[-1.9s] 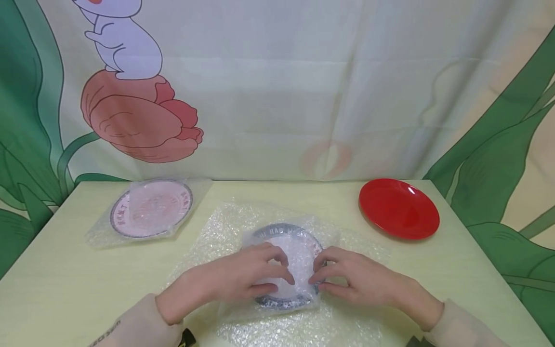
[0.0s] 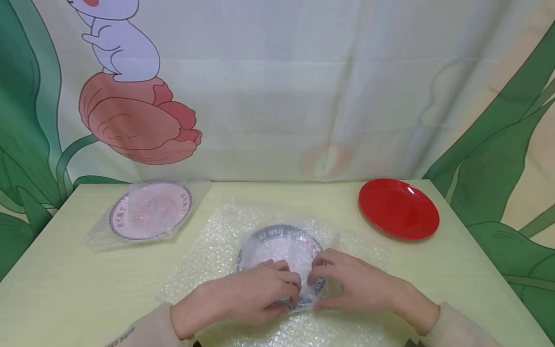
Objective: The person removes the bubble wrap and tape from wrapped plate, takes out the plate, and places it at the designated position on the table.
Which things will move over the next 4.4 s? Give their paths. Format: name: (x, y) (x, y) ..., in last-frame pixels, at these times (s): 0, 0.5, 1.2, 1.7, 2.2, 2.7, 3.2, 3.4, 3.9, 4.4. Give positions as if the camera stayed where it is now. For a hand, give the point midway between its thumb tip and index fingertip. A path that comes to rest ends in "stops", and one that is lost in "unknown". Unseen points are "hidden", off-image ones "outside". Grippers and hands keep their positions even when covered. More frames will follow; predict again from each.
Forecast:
left hand: (283, 295) (283, 295) (284, 297) (283, 296) (289, 293) (281, 297) (274, 297) (276, 299) (275, 280) (265, 258)

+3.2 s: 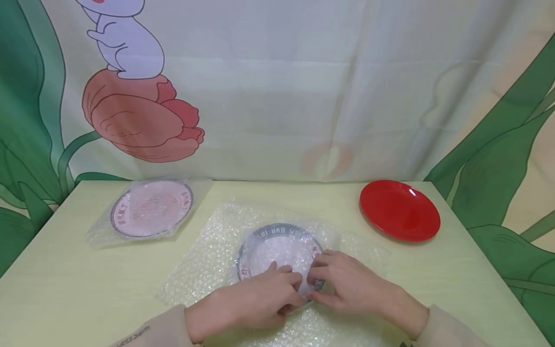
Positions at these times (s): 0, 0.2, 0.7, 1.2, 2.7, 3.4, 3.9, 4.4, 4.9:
left hand: (275, 297) (277, 298) (275, 279) (266, 257) (267, 248) (269, 245) (272, 259) stops

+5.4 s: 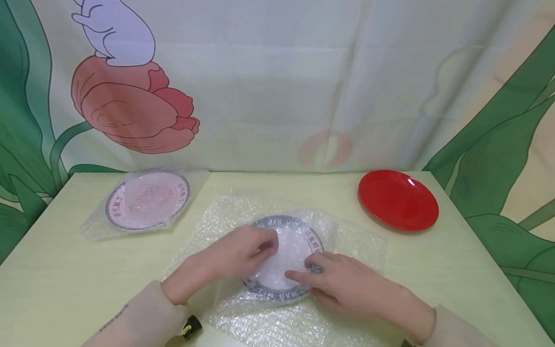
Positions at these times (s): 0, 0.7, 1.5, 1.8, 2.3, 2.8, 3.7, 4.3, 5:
left hand: (269, 245) (270, 241) (275, 246) (273, 246) (271, 244) (267, 230) (241, 249) (249, 235) (248, 228)
right hand: (291, 273) (290, 255) (282, 251) (283, 254) (282, 258) (284, 263) (286, 269) stops

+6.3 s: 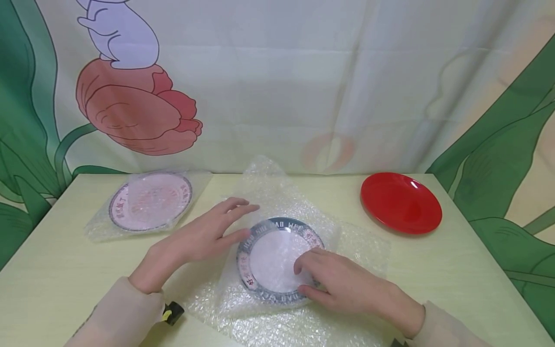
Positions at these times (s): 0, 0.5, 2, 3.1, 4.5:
left hand: (251, 215) (248, 216) (234, 212) (219, 226) (222, 236)

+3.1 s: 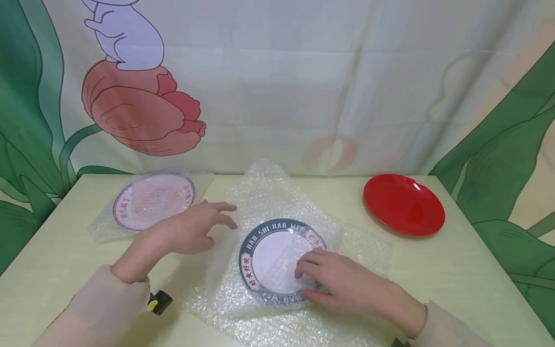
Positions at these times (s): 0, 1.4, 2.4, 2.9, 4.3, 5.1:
left hand: (222, 226) (225, 236) (225, 238) stops
right hand: (291, 275) (293, 262) (301, 260) (307, 258) (321, 264) (322, 266)

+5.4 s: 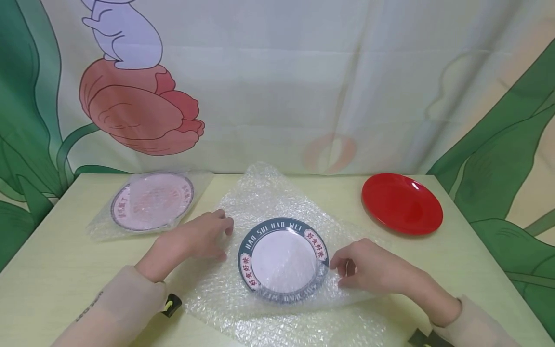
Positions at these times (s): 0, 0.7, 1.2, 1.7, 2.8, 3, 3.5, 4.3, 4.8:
right hand: (322, 267) (318, 264) (318, 266) (318, 274) (325, 301) (326, 304) (322, 308) (319, 321) (317, 324)

